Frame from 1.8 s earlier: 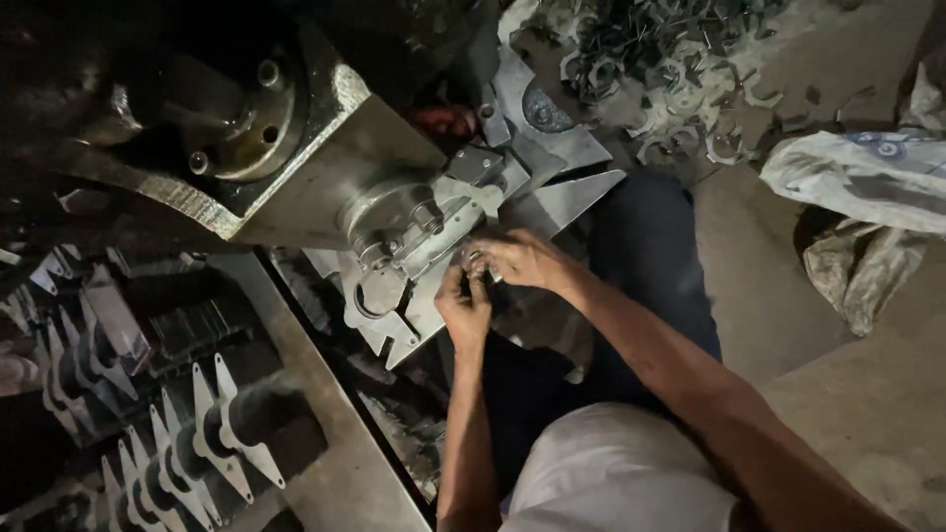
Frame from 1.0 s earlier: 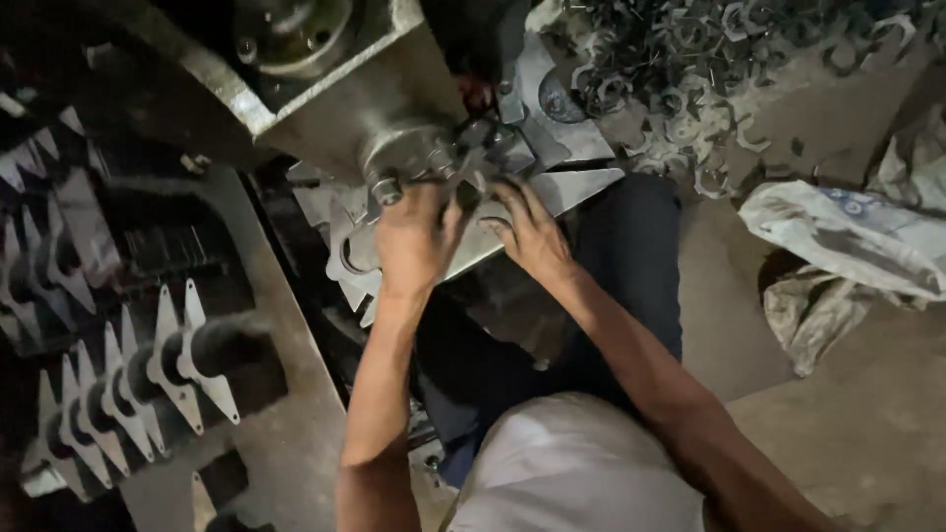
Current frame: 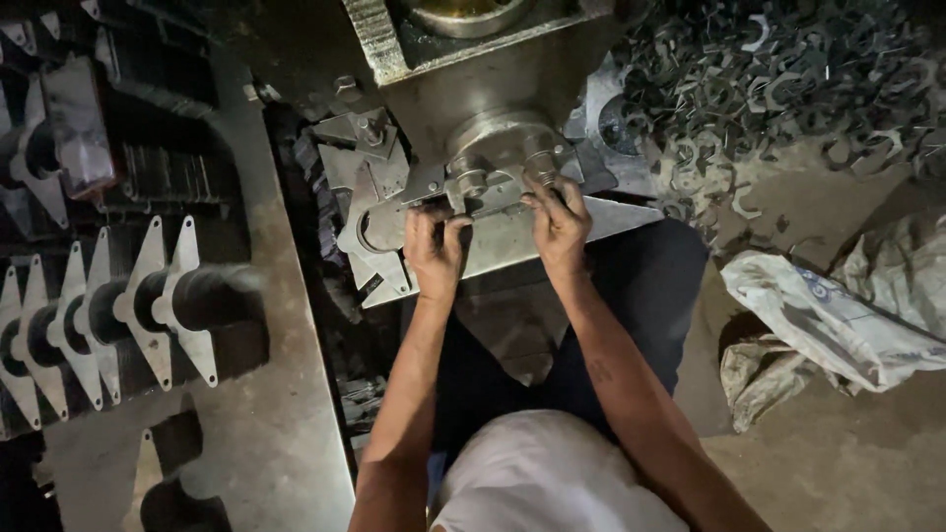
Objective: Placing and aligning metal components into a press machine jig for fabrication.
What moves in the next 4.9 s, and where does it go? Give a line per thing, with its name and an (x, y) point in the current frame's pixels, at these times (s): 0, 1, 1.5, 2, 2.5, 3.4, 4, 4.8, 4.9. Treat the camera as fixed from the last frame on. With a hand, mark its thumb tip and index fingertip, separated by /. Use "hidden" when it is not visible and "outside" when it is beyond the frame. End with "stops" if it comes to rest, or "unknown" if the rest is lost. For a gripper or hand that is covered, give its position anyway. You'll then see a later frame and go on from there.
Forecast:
notched flat metal bracket: (353, 233) (375, 216) (462, 234) (445, 215) (479, 207) (486, 177) (532, 178) (480, 168) (486, 176)
left hand: (463, 216)/(446, 218) (383, 232)/(362, 239) (451, 210)/(456, 237) (467, 242)/(460, 246) (468, 228)/(466, 200) (484, 234)/(485, 223) (487, 241)/(487, 225) (443, 221)/(431, 213) (449, 217)/(437, 213)
right hand: (539, 196)/(531, 177) (648, 190)/(665, 172) (495, 241)/(493, 255) (504, 216)/(491, 231) (522, 217)/(511, 212) (517, 223)/(504, 205) (504, 218)/(531, 160) (523, 200)/(522, 181) (527, 197)/(525, 176)

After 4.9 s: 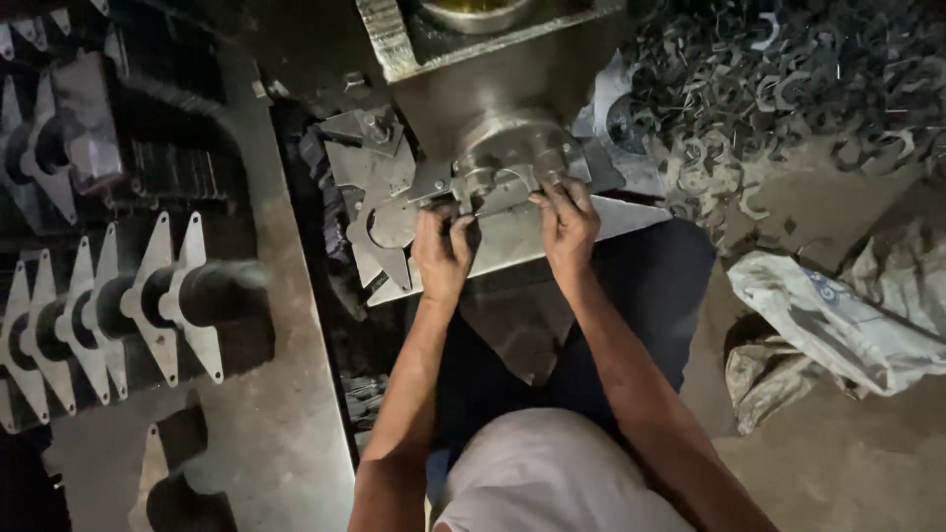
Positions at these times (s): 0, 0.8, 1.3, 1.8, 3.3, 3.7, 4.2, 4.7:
notched flat metal bracket: (503, 173) (501, 194) hidden hidden hidden hidden hidden hidden
notched flat metal bracket: (361, 233) (361, 233) (374, 220) (467, 254) (457, 211) (471, 184) (481, 168) (478, 169)
left hand: (463, 214)/(452, 210) (457, 217)/(448, 213) (358, 230)/(341, 244) (443, 258)/(431, 259) (461, 213)/(459, 215) (485, 215)/(487, 207) (481, 219)/(485, 211) (486, 227)/(480, 223)
right hand: (541, 194)/(540, 172) (531, 196)/(543, 188) (568, 198)/(562, 185) (509, 276)/(490, 289) (549, 222)/(536, 217) (522, 210)/(505, 218) (509, 213)/(491, 199) (506, 193)/(497, 168)

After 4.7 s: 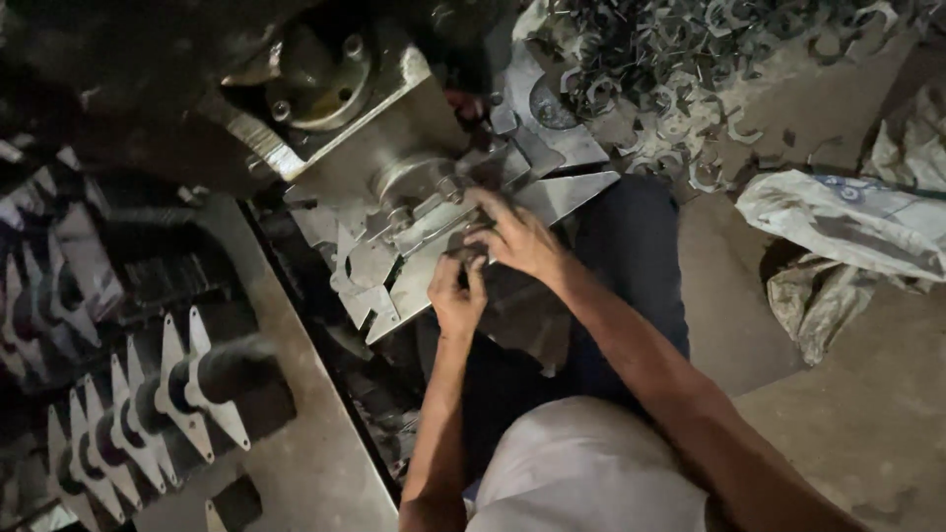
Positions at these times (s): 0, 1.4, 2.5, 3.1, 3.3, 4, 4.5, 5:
notched flat metal bracket: (448, 214) (481, 224) hidden hidden hidden hidden hidden hidden
notched flat metal bracket: (340, 276) (340, 276) (379, 292) (431, 266) (432, 263) (469, 252) (440, 251) (428, 227)
left hand: (473, 263)/(466, 261) (449, 260)/(439, 264) (383, 301)/(368, 297) (447, 260)/(452, 281) (452, 278)/(446, 287) (460, 262)/(437, 240) (429, 269)/(440, 266) (452, 276)/(447, 278)
right hand: (480, 230)/(465, 210) (519, 224)/(512, 208) (638, 169)/(610, 178) (479, 263)/(483, 285) (478, 254)/(483, 279) (508, 251)/(500, 261) (483, 292)/(475, 297) (476, 258)/(457, 253)

